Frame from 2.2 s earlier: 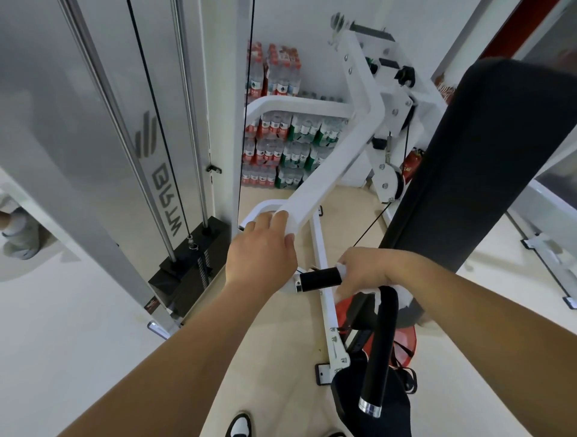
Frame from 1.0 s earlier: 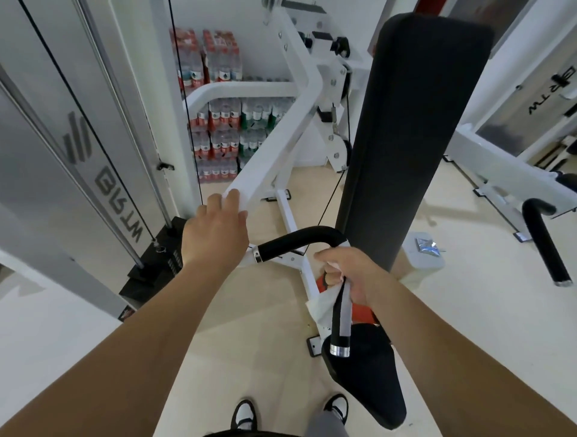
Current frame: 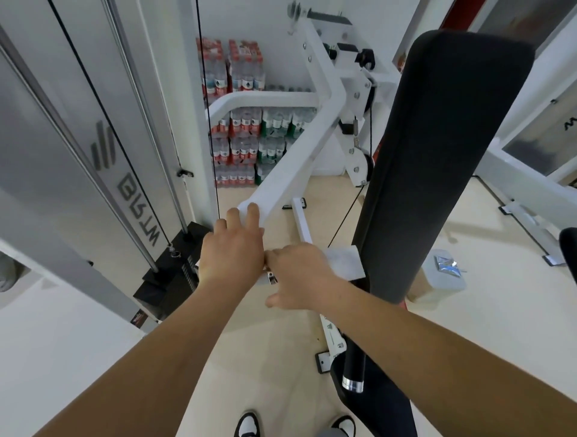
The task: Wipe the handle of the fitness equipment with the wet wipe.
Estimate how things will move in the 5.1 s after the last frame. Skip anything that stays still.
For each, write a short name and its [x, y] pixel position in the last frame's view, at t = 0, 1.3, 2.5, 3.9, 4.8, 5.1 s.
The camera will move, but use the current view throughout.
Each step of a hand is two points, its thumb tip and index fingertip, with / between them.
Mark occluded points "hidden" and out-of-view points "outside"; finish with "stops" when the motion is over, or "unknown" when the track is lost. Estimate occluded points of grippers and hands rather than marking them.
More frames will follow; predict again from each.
white wet wipe: [343, 263] [314, 266] [333, 264] [366, 310] [345, 257] [360, 294]
right hand: [269, 295]/[268, 266] [307, 294]/[324, 253] [284, 281]/[282, 277] [336, 281]/[358, 300] [342, 263]/[348, 261] [339, 309]/[342, 315]

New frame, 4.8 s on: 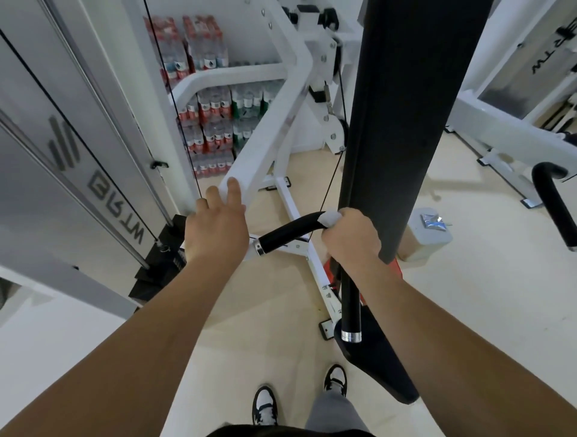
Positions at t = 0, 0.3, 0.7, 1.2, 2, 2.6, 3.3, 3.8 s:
white wet wipe: [330, 220] [349, 253] [356, 351] [364, 223] [282, 232] [353, 298] [367, 413] [514, 417]
left hand: [240, 209]/[227, 181] [240, 207]/[227, 182] [239, 207]/[226, 182] [239, 210]/[226, 184] [241, 206]/[228, 180] [236, 219]/[231, 182] [293, 279]/[302, 250] [509, 413]/[512, 409]
right hand: [328, 227]/[334, 224] [330, 271]/[334, 276] [320, 307]/[350, 306] [313, 225]/[306, 215] [305, 231]/[304, 231] [325, 272]/[328, 276] [342, 391]/[349, 400] [528, 379]/[495, 381]

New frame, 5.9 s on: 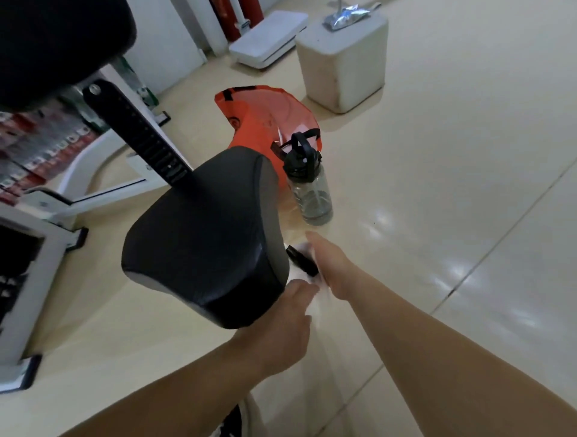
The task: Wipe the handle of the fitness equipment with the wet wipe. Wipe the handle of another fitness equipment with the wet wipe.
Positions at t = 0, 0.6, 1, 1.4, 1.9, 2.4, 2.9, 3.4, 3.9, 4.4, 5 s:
white wet wipe: [314, 268] [300, 265] [291, 269] [312, 292] [292, 266] [282, 245] [293, 286] [355, 282] outside hidden hidden
left hand: [311, 306]/[317, 273] [307, 287]/[310, 274] [299, 321]/[297, 290] [291, 312]/[295, 286] [291, 313]/[287, 288] [288, 307]/[288, 282] [292, 303]/[294, 296] [325, 311]/[324, 294] [519, 346]/[556, 345] unknown
right hand: [306, 233]/[297, 261] [308, 256]/[298, 256] [283, 251]/[286, 256] [291, 264]/[297, 267] [288, 260]/[293, 261] [279, 250]/[286, 256] [263, 247]/[271, 249] [355, 280]/[365, 292] outside unknown

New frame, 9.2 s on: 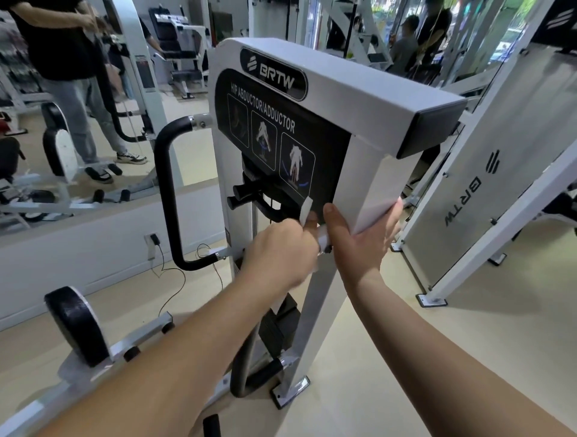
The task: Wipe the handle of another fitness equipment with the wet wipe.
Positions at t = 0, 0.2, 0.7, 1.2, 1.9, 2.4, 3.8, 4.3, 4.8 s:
white wet wipe: [307, 213] [290, 272] [291, 219] [308, 212] [285, 219] [287, 280] [305, 224] [229, 281] [222, 302]
left hand: [307, 225]/[301, 237] [289, 292]/[277, 253] [294, 228]/[286, 252] [299, 224]/[298, 244] [285, 218]/[289, 252] [287, 302]/[278, 253] [299, 228]/[294, 244] [234, 270]/[258, 285] [227, 291]/[264, 308]

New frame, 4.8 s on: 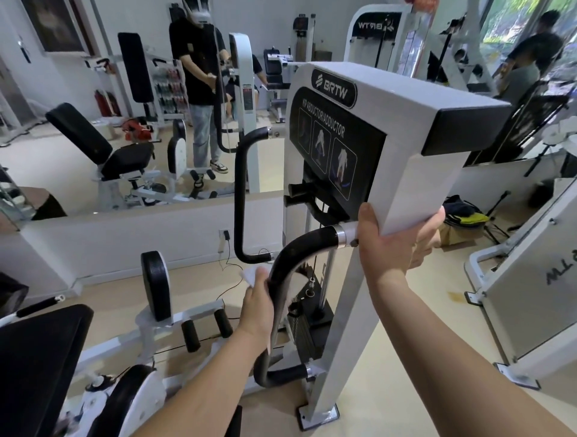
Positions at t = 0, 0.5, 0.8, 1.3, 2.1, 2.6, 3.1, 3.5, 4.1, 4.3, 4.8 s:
white wet wipe: [255, 274] [328, 205] [335, 249] [275, 276] [265, 354] [220, 283] [285, 264] [270, 257] [274, 246] [256, 303] [269, 250]
left hand: [261, 266]/[290, 291] [334, 214]/[333, 203] [314, 276]/[336, 235] [276, 323]/[270, 316] [280, 384]/[272, 391] [205, 232]/[211, 251] [294, 286]/[282, 229] [267, 249]/[290, 256] [273, 242]/[295, 266] [261, 288]/[280, 311] [268, 244]/[294, 274]
right hand: [365, 205]/[437, 206] [366, 206]/[437, 207] [365, 206]/[439, 208] [365, 206]/[439, 207] [365, 206]/[438, 206] [366, 207]/[435, 206] [365, 206]/[437, 206] [366, 205]/[437, 206] [365, 206]/[436, 205] [366, 207]/[437, 206] [370, 210]/[426, 226]

